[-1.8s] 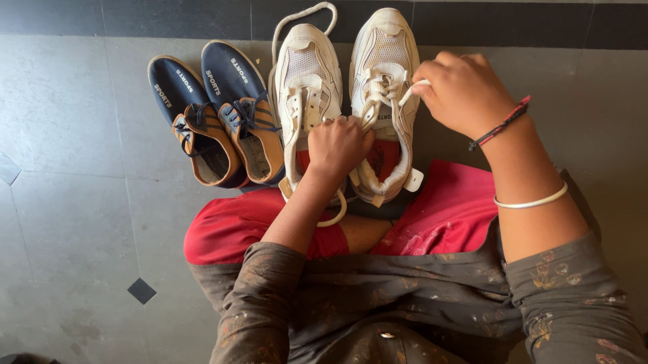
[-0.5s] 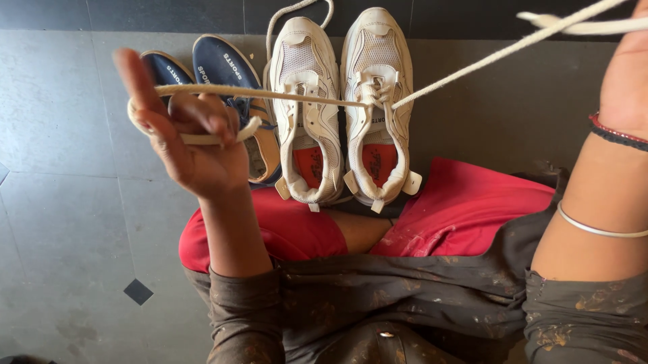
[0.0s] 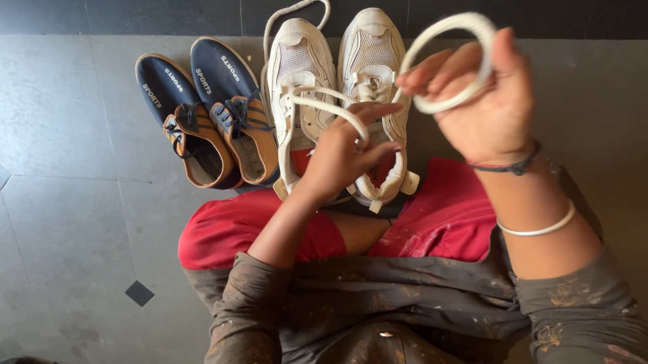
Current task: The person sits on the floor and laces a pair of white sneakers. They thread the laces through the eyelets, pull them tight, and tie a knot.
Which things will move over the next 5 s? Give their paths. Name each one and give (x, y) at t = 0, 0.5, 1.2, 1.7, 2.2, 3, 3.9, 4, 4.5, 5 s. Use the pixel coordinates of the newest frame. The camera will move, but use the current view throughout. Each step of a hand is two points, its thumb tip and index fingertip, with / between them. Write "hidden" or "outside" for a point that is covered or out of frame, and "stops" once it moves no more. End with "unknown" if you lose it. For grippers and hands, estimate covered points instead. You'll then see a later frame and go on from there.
white shoelace: (390, 99) (380, 122) (364, 114) (361, 110) (354, 106) (354, 106) (352, 106) (352, 106) (343, 98) (348, 104)
left hand: (395, 150)/(390, 109) (387, 146)/(390, 138) (369, 147)/(348, 142) (359, 131)/(349, 122) (353, 133)/(349, 127) (350, 128)/(349, 126) (354, 130)/(344, 130) (353, 130)/(344, 129) (328, 117)/(327, 126) (357, 126)/(339, 136)
right hand: (525, 31)/(459, 101) (566, 4)/(517, 28) (388, 124)/(389, 118) (378, 120)/(377, 113) (364, 126)/(369, 121) (368, 125)/(370, 115) (367, 141)/(365, 114) (365, 145)/(366, 116) (355, 144)/(363, 120) (358, 144)/(364, 116)

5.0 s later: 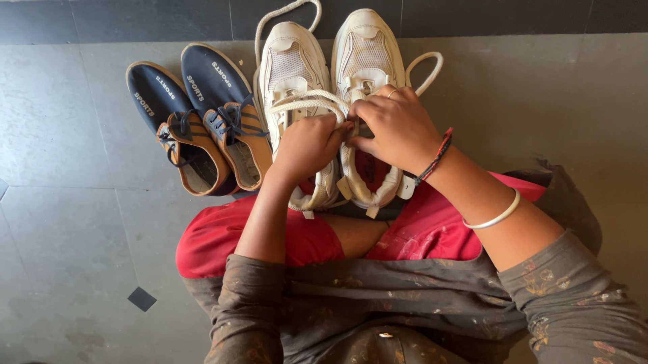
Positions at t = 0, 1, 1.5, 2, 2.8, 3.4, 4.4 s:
white shoelace: (339, 104) (333, 108) (334, 109) (327, 124) (328, 115) (330, 109) (322, 112)
left hand: (348, 126)/(331, 137) (352, 127)/(329, 124) (347, 134)/(339, 144) (353, 143)/(327, 166) (335, 149)/(322, 161) (354, 133)/(329, 136) (332, 129)/(333, 113)
right hand: (350, 145)/(355, 116) (352, 143)/(357, 115) (348, 143)/(357, 118) (356, 140)/(356, 116) (349, 146)/(351, 117) (363, 137)/(351, 112) (350, 144)/(353, 112)

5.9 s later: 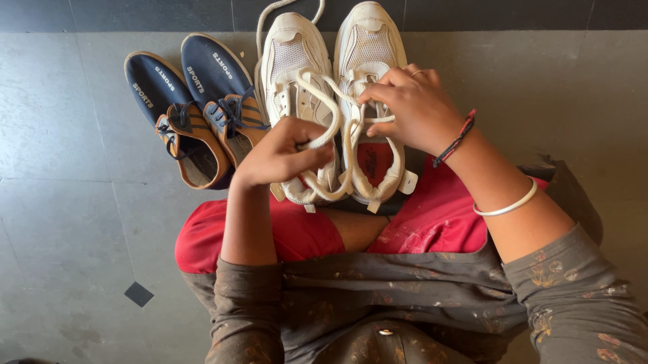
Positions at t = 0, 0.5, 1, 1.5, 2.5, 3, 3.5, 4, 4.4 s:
white shoelace: (336, 121) (349, 113) (330, 123) (318, 137) (307, 132) (343, 100) stops
left hand: (329, 149)/(322, 161) (358, 130)/(343, 133) (331, 139)/(325, 158) (262, 168)/(284, 190) (315, 188)/(337, 159) (337, 126)/(330, 111) (378, 141)/(373, 120) (371, 133)/(370, 124) (374, 126)/(371, 123)
right hand: (371, 136)/(364, 101) (364, 136)/(362, 100) (361, 140)/(361, 100) (361, 139)/(361, 100) (357, 237)/(355, 225) (381, 127)/(387, 118) (381, 131)/(385, 124) (380, 137)/(396, 110) (395, 123)/(394, 110)

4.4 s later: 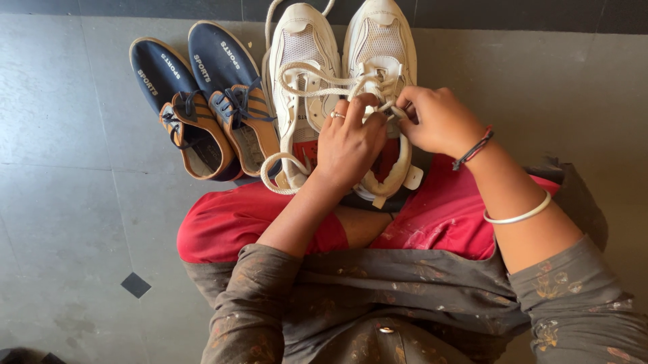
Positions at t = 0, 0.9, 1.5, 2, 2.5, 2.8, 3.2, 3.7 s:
white shoelace: (349, 91) (342, 87) (346, 85) (356, 83) (360, 81) (361, 82) (363, 84) (362, 93)
left hand: (380, 123)/(378, 120) (388, 123)/(385, 113) (387, 122)/(386, 110) (364, 115)/(376, 83) (379, 120)/(360, 107) (381, 125)/(354, 117) (377, 125)/(355, 121) (377, 123)/(356, 122)
right hand: (401, 120)/(400, 107) (411, 115)/(401, 108) (409, 112)/(406, 106) (434, 94)/(441, 92) (416, 111)/(419, 110) (410, 103)/(425, 115) (424, 90)/(417, 81) (434, 84)/(436, 97)

